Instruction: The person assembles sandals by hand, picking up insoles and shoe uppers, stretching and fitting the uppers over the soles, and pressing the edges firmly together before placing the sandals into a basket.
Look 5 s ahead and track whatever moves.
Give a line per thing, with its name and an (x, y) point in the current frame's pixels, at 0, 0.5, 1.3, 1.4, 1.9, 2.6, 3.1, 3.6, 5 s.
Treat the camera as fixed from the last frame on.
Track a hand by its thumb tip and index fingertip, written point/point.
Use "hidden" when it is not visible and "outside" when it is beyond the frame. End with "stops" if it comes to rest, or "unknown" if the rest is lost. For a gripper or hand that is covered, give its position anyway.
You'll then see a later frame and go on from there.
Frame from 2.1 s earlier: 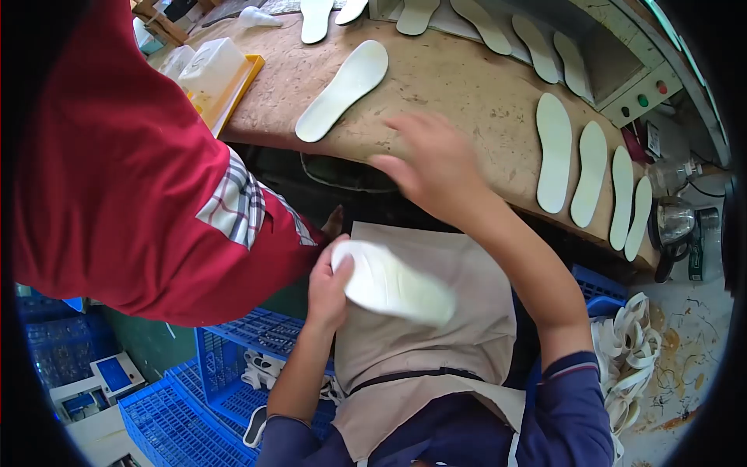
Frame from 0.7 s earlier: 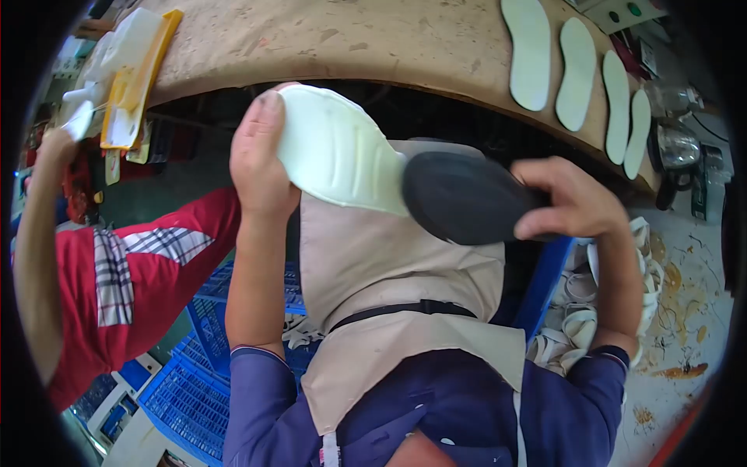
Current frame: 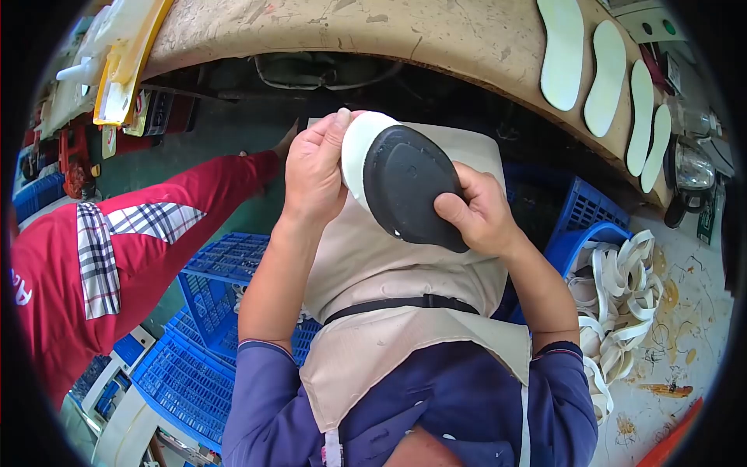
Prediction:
white strappy sandal upper: (360, 158) (360, 171) (394, 164) (394, 168) (402, 203) (417, 192) (361, 236) (349, 244) (400, 214)
sole with black underside and pale top: (414, 187) (411, 188) (391, 209) (389, 213) (382, 246) (471, 207) (403, 236) (391, 240) (431, 222)
left hand: (335, 112)/(372, 117) (352, 121)/(386, 129) (329, 161)/(359, 161) (329, 165)/(359, 167) (378, 237)/(387, 191) (339, 170)/(384, 156) (320, 177)/(359, 172) (310, 184)/(345, 168) (400, 233)/(423, 247)
right hand: (432, 203)/(428, 189) (427, 198)/(429, 192) (408, 225)/(419, 203) (407, 227)/(417, 207) (397, 253)/(414, 240) (471, 224)/(448, 169) (402, 235)/(396, 168) (390, 241)/(385, 170) (427, 243)/(435, 154)

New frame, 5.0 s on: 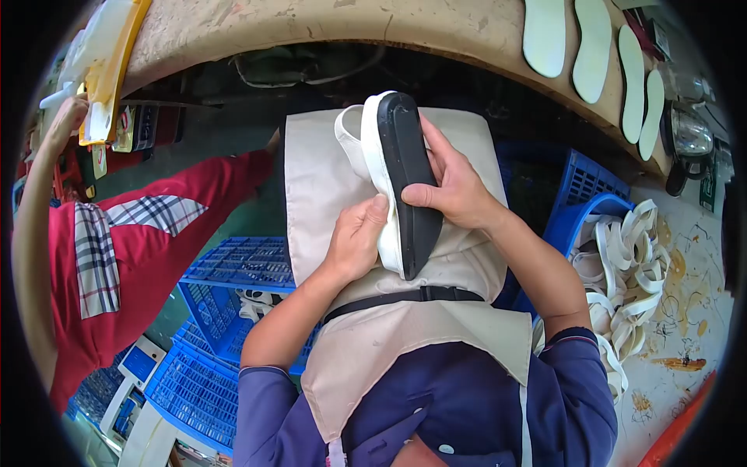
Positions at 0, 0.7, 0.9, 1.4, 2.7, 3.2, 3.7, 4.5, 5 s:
white strappy sandal upper: (378, 175) (401, 60) (440, 10) (404, 157) (403, 134) (406, 153) (424, 159) (395, 222) (379, 244)
sole with black underside and pale top: (411, 181) (444, 70) (385, 16) (384, 155) hidden hidden hidden hidden hidden
left hand: (379, 194)/(407, 213) (363, 68)/(360, 56) (409, 68)/(334, 10) (378, 134)/(392, 124) (364, 121)/(398, 102) (380, 118)/(383, 89) (395, 103)/(391, 92) (350, 159)/(371, 163) (338, 190)/(355, 194)
right hand: (404, 195)/(410, 116) (447, 103)/(497, 30) (361, 148)/(432, 31) (416, 134)/(407, 133) (464, 81)/(455, 58) (432, 124)/(423, 86) (439, 102)/(441, 88) (390, 160)/(401, 162) (343, 166)/(355, 188)

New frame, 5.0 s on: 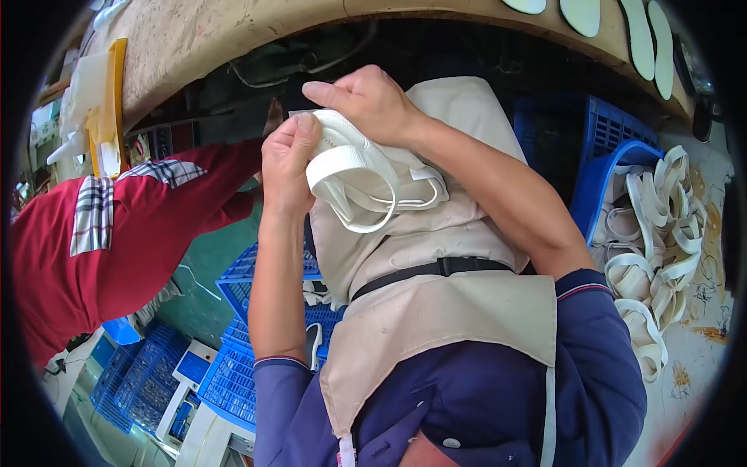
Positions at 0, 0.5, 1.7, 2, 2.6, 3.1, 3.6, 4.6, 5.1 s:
white strappy sandal upper: (364, 173) (368, 112) (344, 122) (331, 122) (335, 125) (327, 133) (338, 144) (317, 152) (325, 135)
left hand: (306, 116)/(332, 123) (324, 39)/(347, 70) (299, 60)/(327, 90) (294, 54)/(310, 80) (297, 73)/(299, 93) (263, 98)/(279, 109) (268, 114)/(292, 129) (267, 116)/(286, 135) (249, 92)/(270, 113)
right hand: (311, 95)/(335, 121) (352, 34)/(359, 65) (322, 118)/(331, 106) (310, 113)/(320, 104) (311, 115)/(321, 110) (365, 111)/(362, 112) (353, 131)/(355, 129) (319, 132)/(314, 125) (379, 141)/(377, 121)

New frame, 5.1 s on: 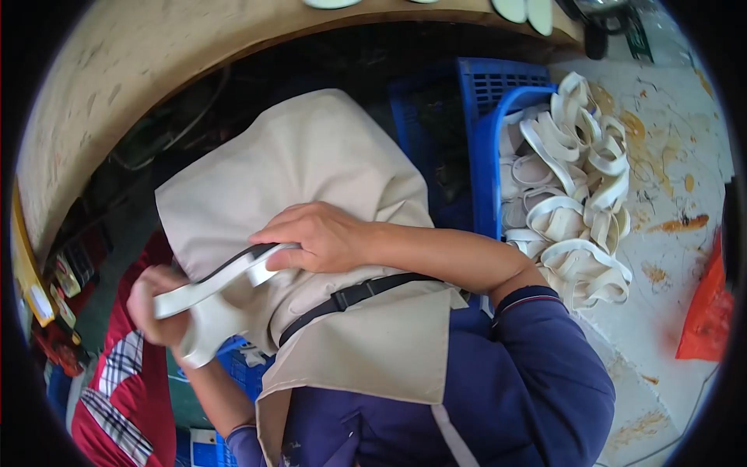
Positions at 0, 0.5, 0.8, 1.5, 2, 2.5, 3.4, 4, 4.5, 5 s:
white strappy sandal upper: (228, 292) (210, 232) (139, 206) (179, 213) (189, 261) (225, 331) (228, 324) (189, 256) (176, 233) (182, 241)
left hand: (141, 291)/(169, 293) (148, 267)/(156, 236) (98, 188)/(68, 163) (82, 169)/(110, 158) (72, 258)/(120, 211) (133, 343)/(167, 277) (128, 337)/(166, 290) (90, 280)/(122, 219) (95, 271)/(115, 209) (111, 281)/(127, 222)
right hand: (275, 271)/(260, 243) (167, 203)/(148, 119) (109, 165)/(70, 144) (108, 126)/(129, 144) (96, 172)/(148, 177) (164, 297)/(181, 277) (142, 307)/(174, 287) (127, 207)/(149, 210) (135, 192)/(143, 200) (169, 204)/(197, 213)

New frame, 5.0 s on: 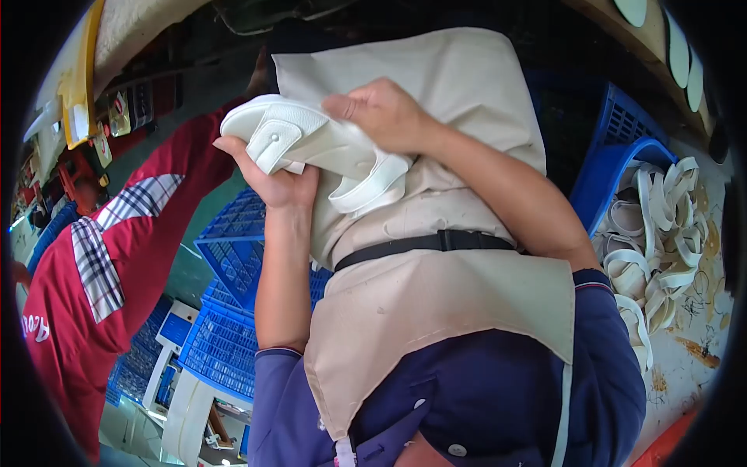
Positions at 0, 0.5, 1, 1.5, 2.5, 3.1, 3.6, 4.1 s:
white strappy sandal upper: (317, 146) (322, 164) (320, 177) (359, 187) (368, 216) (392, 222) (403, 206) (420, 188)
left hand: (214, 149)/(263, 101) (222, 170)/(270, 132) (234, 173)/(312, 102) (291, 195)/(368, 148) (268, 189)/(347, 126) (371, 139)/(376, 159) (376, 110)/(395, 125) (388, 102)/(410, 115)
right hand: (325, 107)/(340, 127) (332, 132)/(338, 152) (268, 129)/(283, 129) (310, 143)/(343, 137) (312, 203)/(312, 142) (380, 189)/(386, 163) (391, 167)/(389, 149) (428, 139)/(405, 123)

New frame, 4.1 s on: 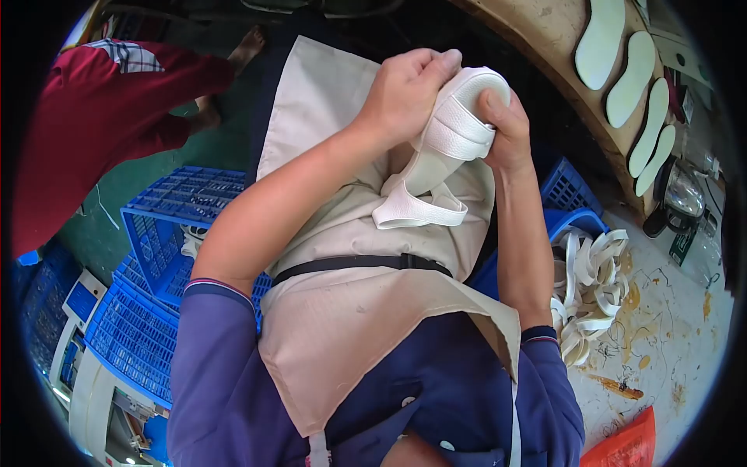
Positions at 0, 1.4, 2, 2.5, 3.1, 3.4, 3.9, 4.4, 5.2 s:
white strappy sandal upper: (446, 146) (423, 133) (393, 109) (452, 104) (418, 93) (420, 96) (417, 116) (422, 111) (411, 159)
sole with black underside and pale top: hidden hidden (375, 104) (421, 117) (392, 113) (433, 126) (397, 125) (397, 121) (387, 165)
left hand: (453, 56)/(454, 81) (422, 26)/(420, 45) (324, 17)/(378, 30) (404, 60)/(415, 54) (340, 43)/(350, 55) (346, 178)/(348, 143) (401, 107)/(415, 115) (403, 115)/(406, 121) (371, 105)/(368, 114)
right hand: (488, 92)/(456, 81) (406, 81)/(409, 78) (468, 34)/(422, 29) (435, 93)/(456, 40) (445, 76)/(422, 42) (534, 55)/(487, 30) (439, 39)/(393, 36) (453, 109)/(447, 77) (407, 128)/(403, 98)

